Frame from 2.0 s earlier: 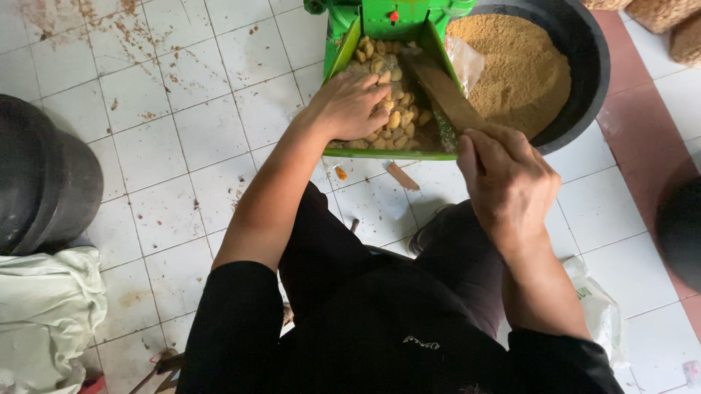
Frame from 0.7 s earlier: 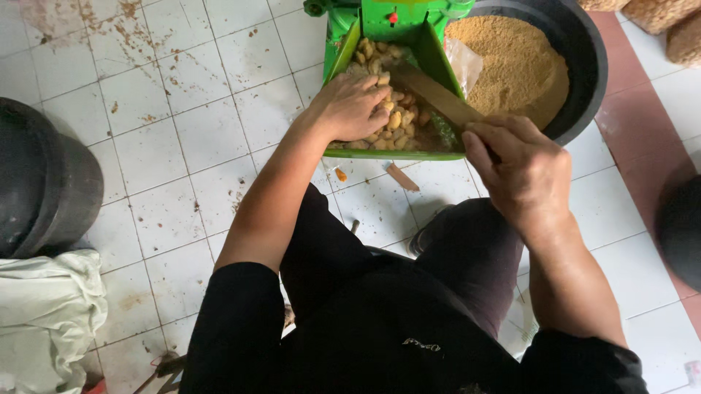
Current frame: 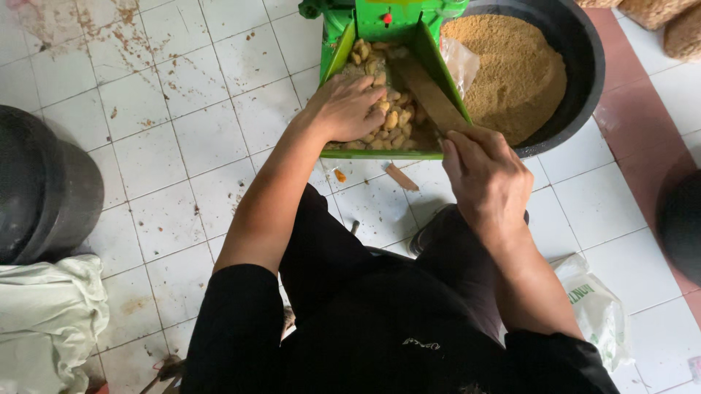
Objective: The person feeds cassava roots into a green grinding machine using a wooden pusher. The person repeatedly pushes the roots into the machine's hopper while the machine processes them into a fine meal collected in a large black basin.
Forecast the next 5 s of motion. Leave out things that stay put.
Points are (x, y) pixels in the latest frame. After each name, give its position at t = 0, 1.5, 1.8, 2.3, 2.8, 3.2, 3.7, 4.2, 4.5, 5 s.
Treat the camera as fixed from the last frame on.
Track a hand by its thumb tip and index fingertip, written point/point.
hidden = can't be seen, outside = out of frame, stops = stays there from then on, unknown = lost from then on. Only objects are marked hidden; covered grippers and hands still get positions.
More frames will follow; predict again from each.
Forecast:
flat wooden pusher stick: (436, 101) (474, 129) (441, 103) (442, 102) (470, 107) (471, 110) (512, 173) (437, 117) (440, 113) (431, 89)
right hand: (442, 140)/(447, 132) (503, 163)/(515, 158) (458, 148)/(465, 143) (451, 138)/(458, 133) (545, 165)/(549, 169) (532, 169)/(537, 177) (592, 213)/(579, 201) (459, 169)/(465, 156) (465, 159)/(472, 153) (443, 126)/(449, 117)

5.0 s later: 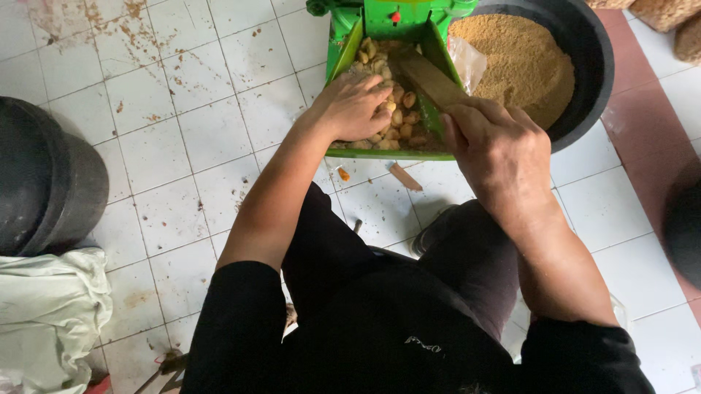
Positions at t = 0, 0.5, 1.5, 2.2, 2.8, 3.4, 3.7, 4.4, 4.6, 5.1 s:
flat wooden pusher stick: (438, 88) (424, 90) (448, 101) (442, 99) (454, 105) (465, 107) (462, 122) (451, 109) (444, 106) (443, 109)
pile of cassava root pieces: (391, 105) (390, 104) (390, 104) (390, 105) (374, 110) (372, 112) (369, 114) (365, 112) stops
left hand: (387, 112)/(386, 87) (386, 111)/(387, 87) (385, 110)/(385, 89) (384, 110)/(384, 87) (376, 64)/(370, 60) (367, 78)/(368, 74) (375, 66)/(378, 60) (364, 57)/(369, 47) (363, 57)/(370, 48) (365, 58)/(371, 53)
right hand: (449, 125)/(456, 116) (434, 136)/(443, 125) (466, 135)/(473, 132) (452, 140)/(457, 130) (482, 157)/(489, 146) (485, 153)/(488, 140) (479, 178)/(483, 162) (460, 152)/(465, 140) (451, 151)/(455, 140) (442, 146)/(449, 134)

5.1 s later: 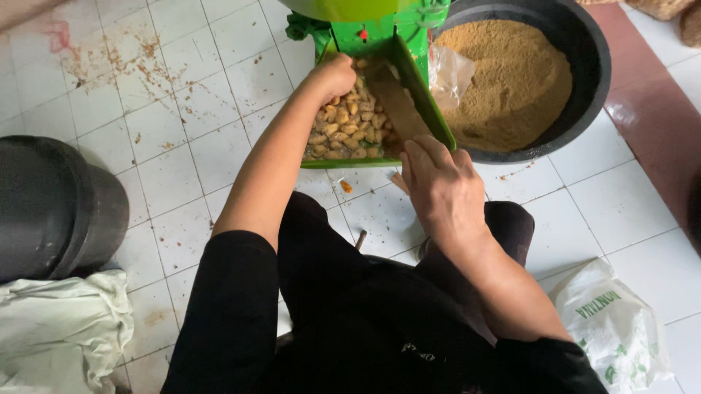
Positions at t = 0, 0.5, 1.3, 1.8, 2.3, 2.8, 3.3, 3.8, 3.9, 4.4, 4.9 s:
flat wooden pusher stick: (399, 107) (420, 106) (402, 84) (448, 118) (412, 106) (390, 86) (406, 95) (428, 111) (436, 119) (433, 135) (390, 89)
pile of cassava root pieces: (349, 121) (353, 111) (357, 112) (370, 114) (374, 110) (375, 105) (376, 109) (377, 109) (377, 107) (352, 117) (353, 117)
left hand: (345, 66)/(352, 61) (344, 74)/(354, 67) (360, 90)/(360, 80) (367, 105)/(363, 78) (366, 103)/(365, 76) (367, 101)/(366, 74) (367, 102)/(367, 74) (365, 103)/(367, 76) (366, 102)/(364, 77) (356, 76)/(356, 70) (353, 99)/(349, 78)
right hand: (402, 144)/(406, 131) (443, 158)/(448, 145) (413, 127)/(415, 113) (501, 161)/(508, 159) (441, 149)/(450, 148) (414, 130)/(418, 121) (430, 131)/(435, 127) (485, 155)/(491, 156) (496, 163)/(501, 168) (468, 186)/(477, 183) (391, 126)/(396, 111)

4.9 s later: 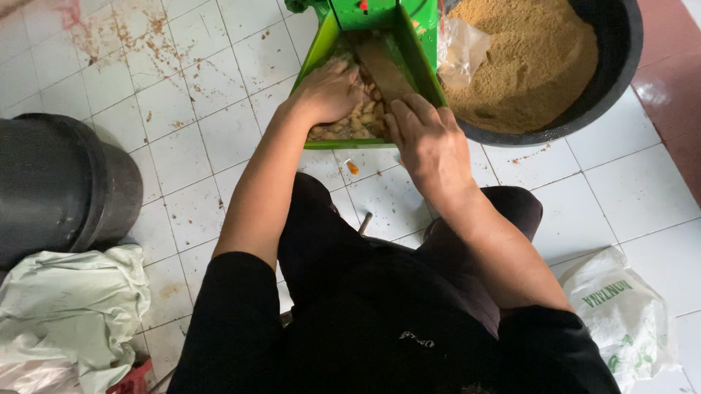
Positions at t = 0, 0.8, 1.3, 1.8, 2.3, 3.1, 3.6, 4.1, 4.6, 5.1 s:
flat wooden pusher stick: (389, 79) (411, 100) (397, 74) (431, 103) (434, 96) (393, 91) (394, 75) (395, 93) (378, 71) (397, 68)
pile of cassava root pieces: (356, 106) (364, 101) (366, 101) (366, 101) (368, 103) (374, 105) stops
left hand: (356, 87)/(352, 65) (360, 89)/(357, 66) (359, 89)/(357, 67) (361, 87)/(362, 54) (361, 87)/(371, 72) (367, 96)/(377, 76) stops
right hand: (390, 119)/(395, 102) (434, 162)/(441, 148) (407, 117)/(413, 98) (468, 154)/(476, 151) (466, 143)/(476, 144) (415, 143)/(418, 122) (406, 119)/(410, 102) (426, 147)/(432, 128) (393, 110)/(397, 93) (407, 112)/(411, 91)

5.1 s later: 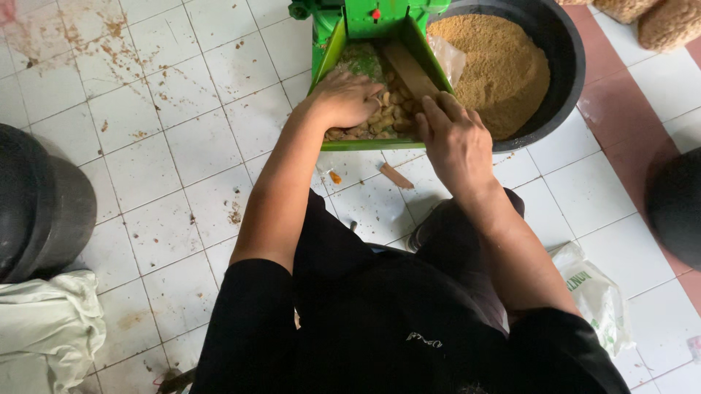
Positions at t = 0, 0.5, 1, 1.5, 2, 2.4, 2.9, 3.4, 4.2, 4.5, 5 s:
flat wooden pusher stick: (414, 74) (413, 92) (399, 91) (397, 90) (395, 82) (395, 80) (399, 84) (420, 85) (410, 79) (402, 83) (401, 80)
right hand: (423, 115)/(427, 96) (434, 134)/(445, 113) (420, 143)/(424, 123) (421, 145)/(424, 125) (408, 123)/(409, 105) (403, 122)/(409, 102) (413, 126)/(420, 103) (440, 133)/(443, 113) (426, 126)/(431, 105) (418, 129)/(421, 106) (413, 125)/(418, 102)

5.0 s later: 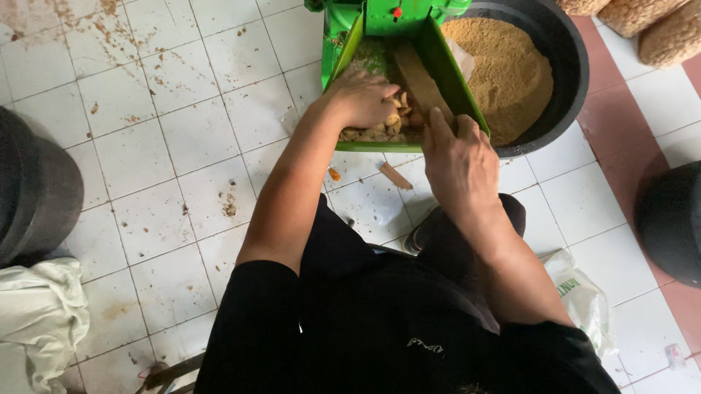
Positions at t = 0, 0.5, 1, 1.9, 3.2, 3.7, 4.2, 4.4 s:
flat wooden pusher stick: (423, 85) (441, 97) (470, 109) (418, 77) (418, 72) (478, 122) (465, 116) (439, 89)
right hand: (431, 131)/(437, 109) (458, 145)/(463, 125) (512, 167)/(514, 146) (426, 120)/(429, 92) (421, 113)/(427, 92) (527, 180)/(531, 152) (510, 169)/(504, 148) (463, 138)/(463, 117)

